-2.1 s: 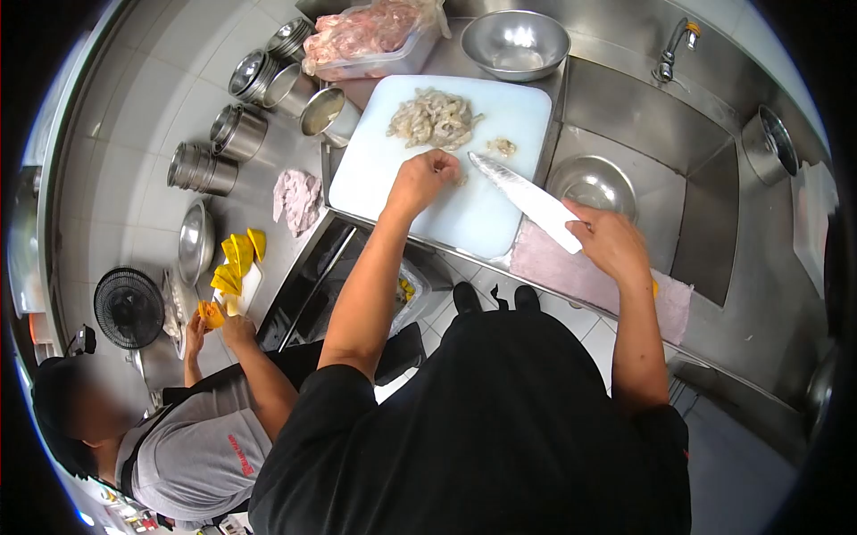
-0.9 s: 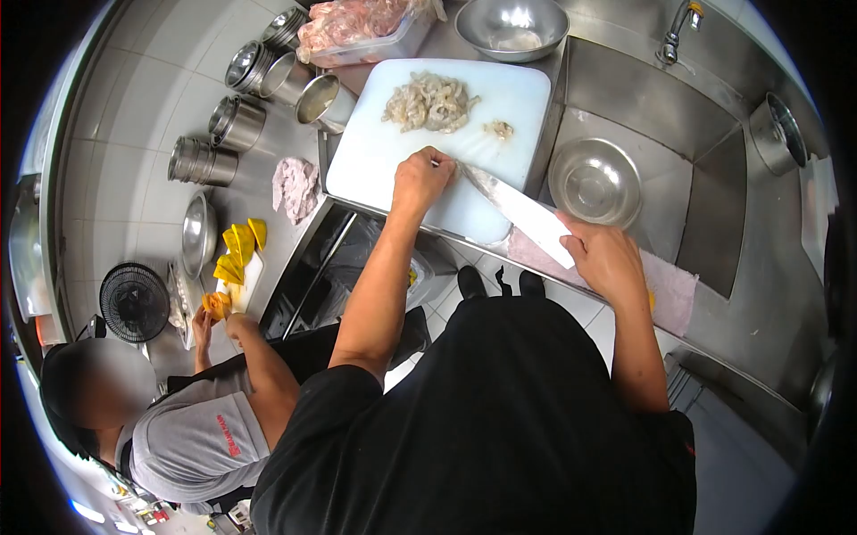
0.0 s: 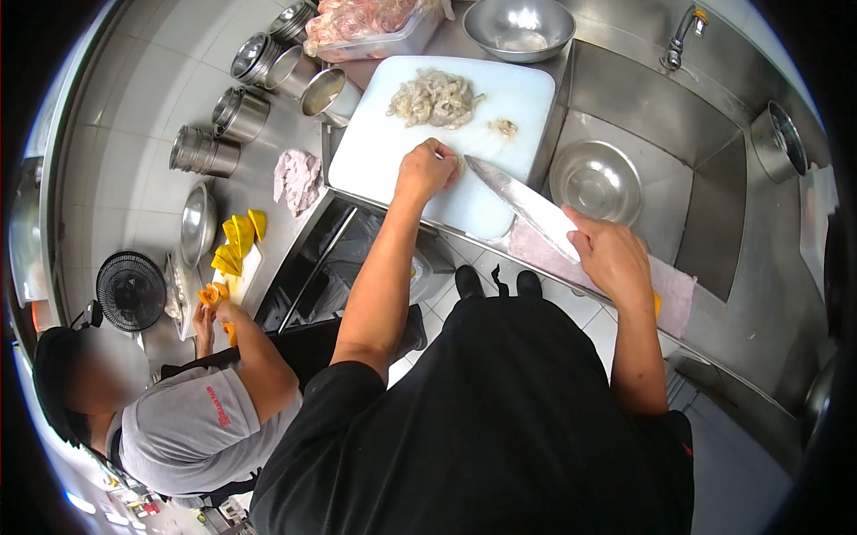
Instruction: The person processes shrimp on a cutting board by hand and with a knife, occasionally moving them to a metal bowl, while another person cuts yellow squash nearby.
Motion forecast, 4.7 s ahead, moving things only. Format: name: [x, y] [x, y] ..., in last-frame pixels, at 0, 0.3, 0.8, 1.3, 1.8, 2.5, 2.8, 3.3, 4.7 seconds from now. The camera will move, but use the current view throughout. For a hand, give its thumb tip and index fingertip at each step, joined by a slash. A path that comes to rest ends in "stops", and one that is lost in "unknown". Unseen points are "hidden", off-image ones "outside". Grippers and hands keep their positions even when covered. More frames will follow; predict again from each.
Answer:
large chef's knife with orange handle: [553, 225] [555, 224] [559, 218] [546, 213] [526, 209] [516, 204] [536, 203] [541, 222] [524, 216]
raw peeled shrimp: [455, 169] [457, 169] [436, 153] [412, 137] [453, 135] hidden hidden hidden hidden
left hand: [453, 161]/[448, 161] [456, 160]/[450, 156] [461, 164]/[460, 158] [406, 137]/[406, 117] [452, 143]/[462, 114] [424, 141]/[432, 114] [317, 81]/[314, 68] [403, 110]/[411, 99] [463, 142]/[461, 139]
right hand: [575, 236]/[569, 214] [578, 232]/[570, 210] [579, 225]/[571, 204] [571, 229]/[565, 205] [545, 227]/[545, 199] [534, 223]/[537, 199] [556, 231]/[561, 207] [566, 253]/[569, 227] [539, 229]/[543, 209]

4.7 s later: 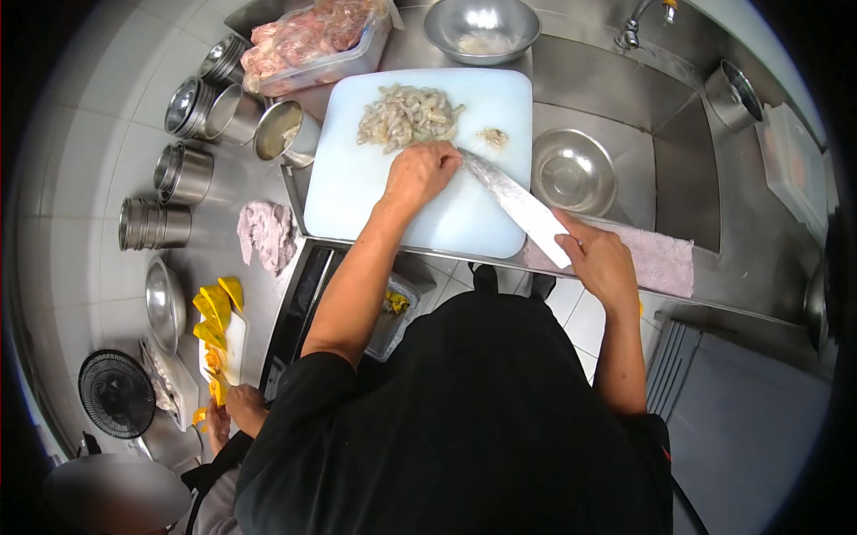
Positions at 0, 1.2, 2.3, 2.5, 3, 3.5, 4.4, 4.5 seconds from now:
large chef's knife with orange handle: [542, 227] [547, 242] [554, 240] [542, 232] [547, 213] [537, 214] [546, 253] [553, 242]
raw peeled shrimp: hidden hidden [439, 152] [439, 152] [454, 162] [455, 163] [456, 170] [455, 171]
left hand: [456, 161]/[451, 158] [454, 167]/[457, 156] [307, 117]/[301, 113] [428, 157]/[423, 150] [449, 173]/[447, 165] [453, 161]/[448, 158] stops
right hand: [562, 238]/[558, 216] [573, 257]/[567, 233] [588, 264]/[585, 237] [568, 244]/[559, 222] [576, 232]/[573, 208] [560, 227]/[557, 208] [576, 272]/[571, 249] [580, 263]/[575, 242]

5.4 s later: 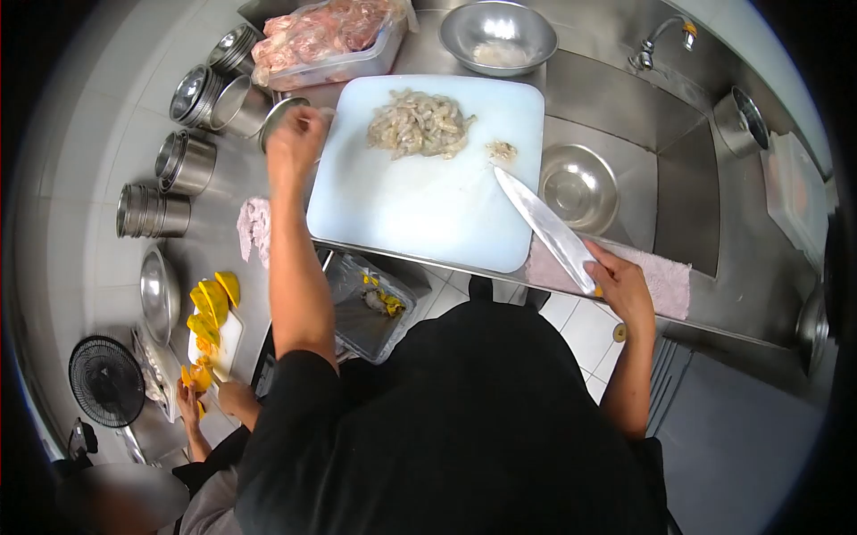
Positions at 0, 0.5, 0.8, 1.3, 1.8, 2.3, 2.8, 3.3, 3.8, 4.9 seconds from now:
large chef's knife with orange handle: [561, 242] [558, 253] [571, 207] [558, 226] [546, 228] [544, 251] [554, 273] [549, 256] [552, 254] [567, 216]
left hand: [319, 115]/[314, 115] [303, 116]/[299, 115] [447, 155]/[444, 147] [453, 154]/[448, 147] [468, 178]/[461, 173] [463, 178]/[455, 177] [459, 174]/[453, 178] [461, 174]/[454, 177] [477, 185]/[480, 174] [440, 159]/[439, 151]
right hand: [592, 266]/[589, 245] [592, 274]/[588, 251] [599, 230]/[597, 206] [587, 251]/[587, 227] [570, 239]/[565, 218] [570, 271]/[564, 247] [584, 292]/[577, 270] [576, 274]/[571, 249] [577, 272]/[572, 247] [597, 235]/[588, 208]

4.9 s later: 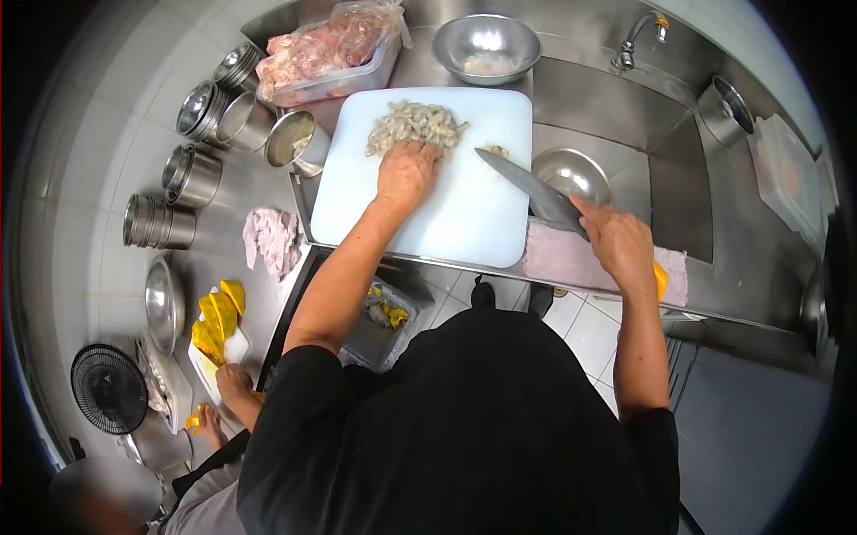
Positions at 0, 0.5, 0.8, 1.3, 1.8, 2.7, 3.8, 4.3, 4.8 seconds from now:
large chef's knife with orange handle: [558, 207] [547, 226] [556, 224] [537, 222] [539, 238] [547, 258] [549, 242] [550, 228] [560, 231]
raw peeled shrimp: hidden [432, 157] [458, 181] [460, 177] [460, 182] [460, 190] [323, 136] hidden hidden
left hand: [436, 163]/[435, 156] [437, 157]/[435, 153] [437, 193]/[438, 186] [458, 177]/[453, 176] [456, 177]/[452, 178] [452, 181]/[459, 168] [318, 140]/[315, 136] [346, 119]/[343, 111] [434, 163]/[443, 148]
right hand: [588, 223]/[578, 198] [576, 237]/[561, 218] [584, 242]/[577, 218] [562, 235]/[555, 215] [564, 251]/[558, 231] [575, 276]/[569, 251] [575, 267]/[572, 242] [580, 240]/[570, 218] [589, 245]/[580, 225]

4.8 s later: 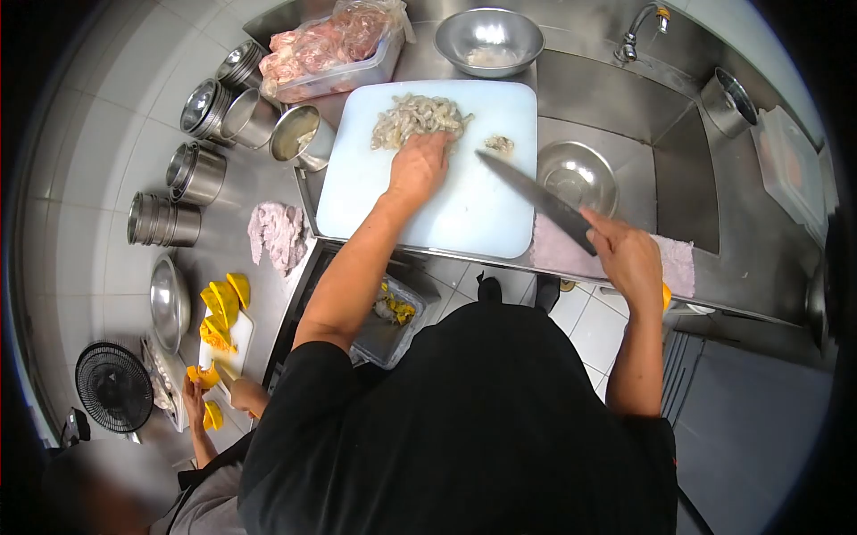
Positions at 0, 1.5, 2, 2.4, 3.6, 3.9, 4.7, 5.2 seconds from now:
large chef's knife with orange handle: [566, 219] [554, 204] [553, 218] [543, 209] [566, 230] [555, 232] [550, 222] [543, 214]
left hand: [439, 154]/[448, 139] [416, 168]/[411, 163] [463, 167]/[455, 161] [467, 165]/[461, 160] [467, 168]/[465, 163] [464, 174]/[458, 169] [287, 134]/[280, 129] [400, 172]/[402, 158]
right hand: [596, 234]/[587, 213] [580, 221]/[572, 199] [577, 232]/[572, 210] [566, 220]/[560, 201] [593, 253]/[589, 227] [583, 249]/[576, 226] [584, 235]/[573, 214] [578, 227]/[559, 206]

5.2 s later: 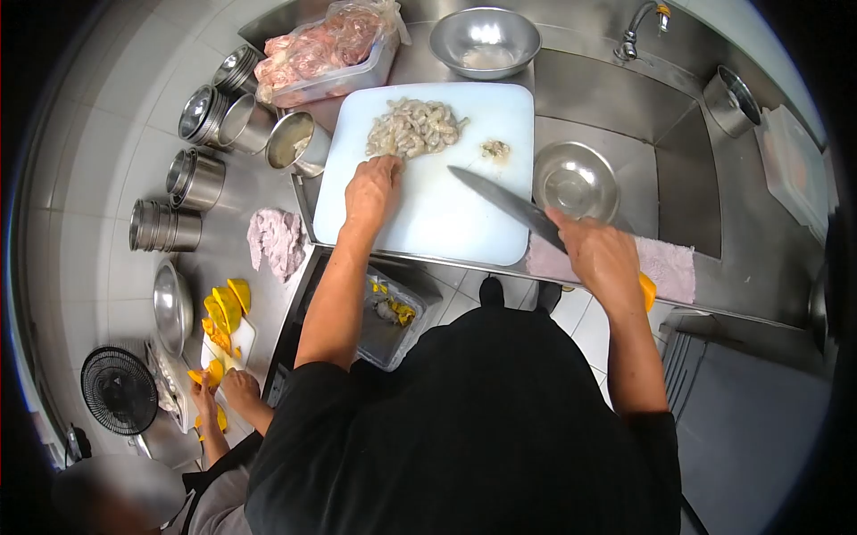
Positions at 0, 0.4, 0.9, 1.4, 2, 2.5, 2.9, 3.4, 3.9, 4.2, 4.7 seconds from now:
large chef's knife with orange handle: [538, 222] [576, 228] [579, 206] [552, 224] [535, 218] [537, 245] [534, 232] stops
raw peeled shrimp: [399, 160] [399, 160] [451, 174] [453, 169] [453, 167] [453, 173] [452, 171] [451, 172] [452, 173] [427, 165] [381, 153]
left hand: [395, 178]/[397, 165] [395, 166]/[398, 155] [445, 173]/[453, 167] [452, 170]/[446, 167] [449, 168]/[445, 167] [447, 170]/[440, 173] [448, 171]/[442, 173] [447, 170]/[441, 173] [447, 171]/[441, 171] [452, 173]/[456, 166] [389, 152]/[388, 143]
right hand: [574, 236]/[555, 214] [609, 239]/[598, 220] [608, 218]/[600, 198] [575, 236]/[571, 217] [557, 228]/[552, 210] [563, 263]/[558, 242] [559, 246]/[555, 223] stops

